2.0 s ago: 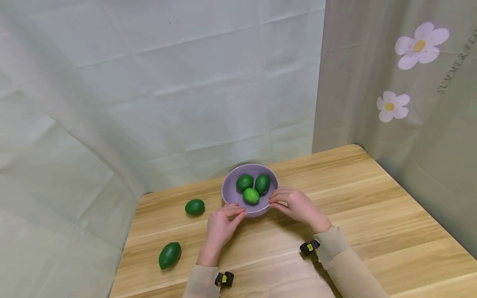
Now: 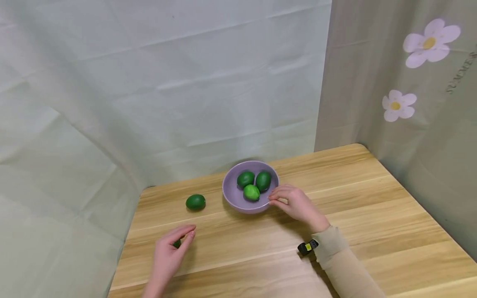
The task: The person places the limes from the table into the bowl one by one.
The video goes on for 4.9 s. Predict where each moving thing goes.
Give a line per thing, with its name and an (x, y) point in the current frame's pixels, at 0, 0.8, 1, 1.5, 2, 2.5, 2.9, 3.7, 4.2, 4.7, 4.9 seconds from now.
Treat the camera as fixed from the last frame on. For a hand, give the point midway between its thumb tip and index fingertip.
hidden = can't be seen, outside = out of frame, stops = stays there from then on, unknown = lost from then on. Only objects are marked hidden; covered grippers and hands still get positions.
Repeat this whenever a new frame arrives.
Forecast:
left hand: (187, 231) (161, 239) (162, 240) (165, 242) stops

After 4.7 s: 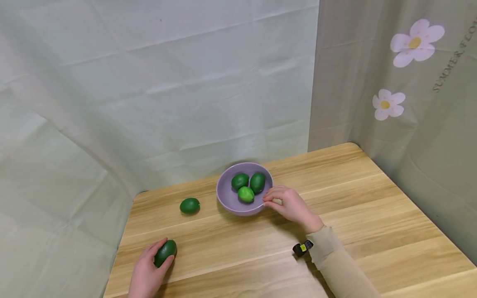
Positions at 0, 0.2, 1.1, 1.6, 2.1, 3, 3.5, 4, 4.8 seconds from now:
large dark green lime: (166, 252) (166, 252) (179, 241) (192, 232) (201, 226) (210, 221) (219, 214) (230, 204) (241, 197)
left hand: (161, 247) (162, 247) (175, 237) (188, 229) (197, 224) (206, 219) (215, 212) (227, 201) (238, 192)

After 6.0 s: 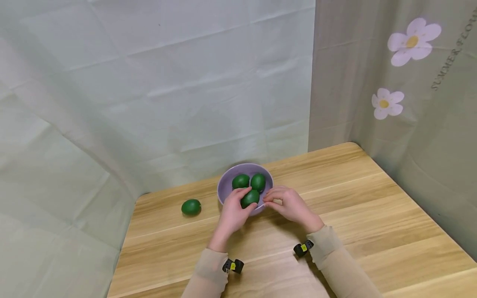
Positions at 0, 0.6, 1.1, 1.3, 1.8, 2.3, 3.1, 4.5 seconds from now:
left hand: (246, 195) (250, 193) (252, 193) (252, 193) (252, 194) (252, 193) (249, 190) (237, 191)

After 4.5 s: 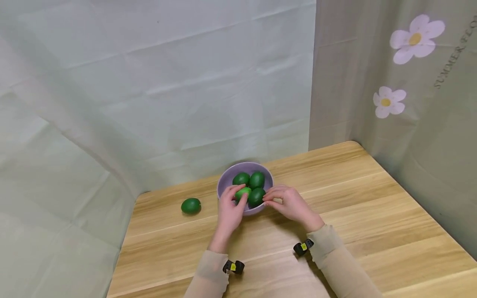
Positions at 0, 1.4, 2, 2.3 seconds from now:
left hand: (237, 191) (184, 199) (178, 204) unknown

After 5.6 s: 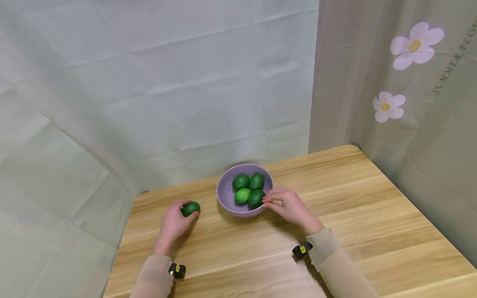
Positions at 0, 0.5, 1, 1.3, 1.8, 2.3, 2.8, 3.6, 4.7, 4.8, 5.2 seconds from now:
small dark green lime: (191, 209) (191, 209) (192, 210) (192, 211) (194, 211) (195, 211) (195, 209) (198, 202) (208, 191) (210, 190) (222, 188)
left hand: (185, 207) (185, 207) (185, 208) (186, 209) (189, 208) (189, 209) (189, 206) (193, 197) (203, 188) (205, 187) (219, 185)

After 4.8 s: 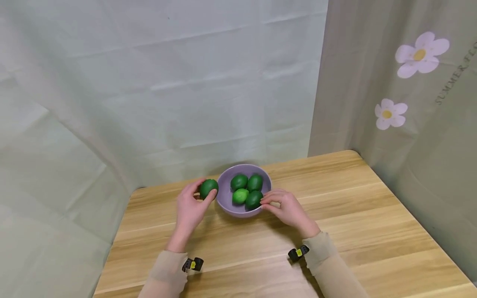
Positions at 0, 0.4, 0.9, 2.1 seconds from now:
small dark green lime: (209, 189) (221, 188) (230, 187) hidden
left hand: (203, 185) (217, 185) (223, 185) unknown

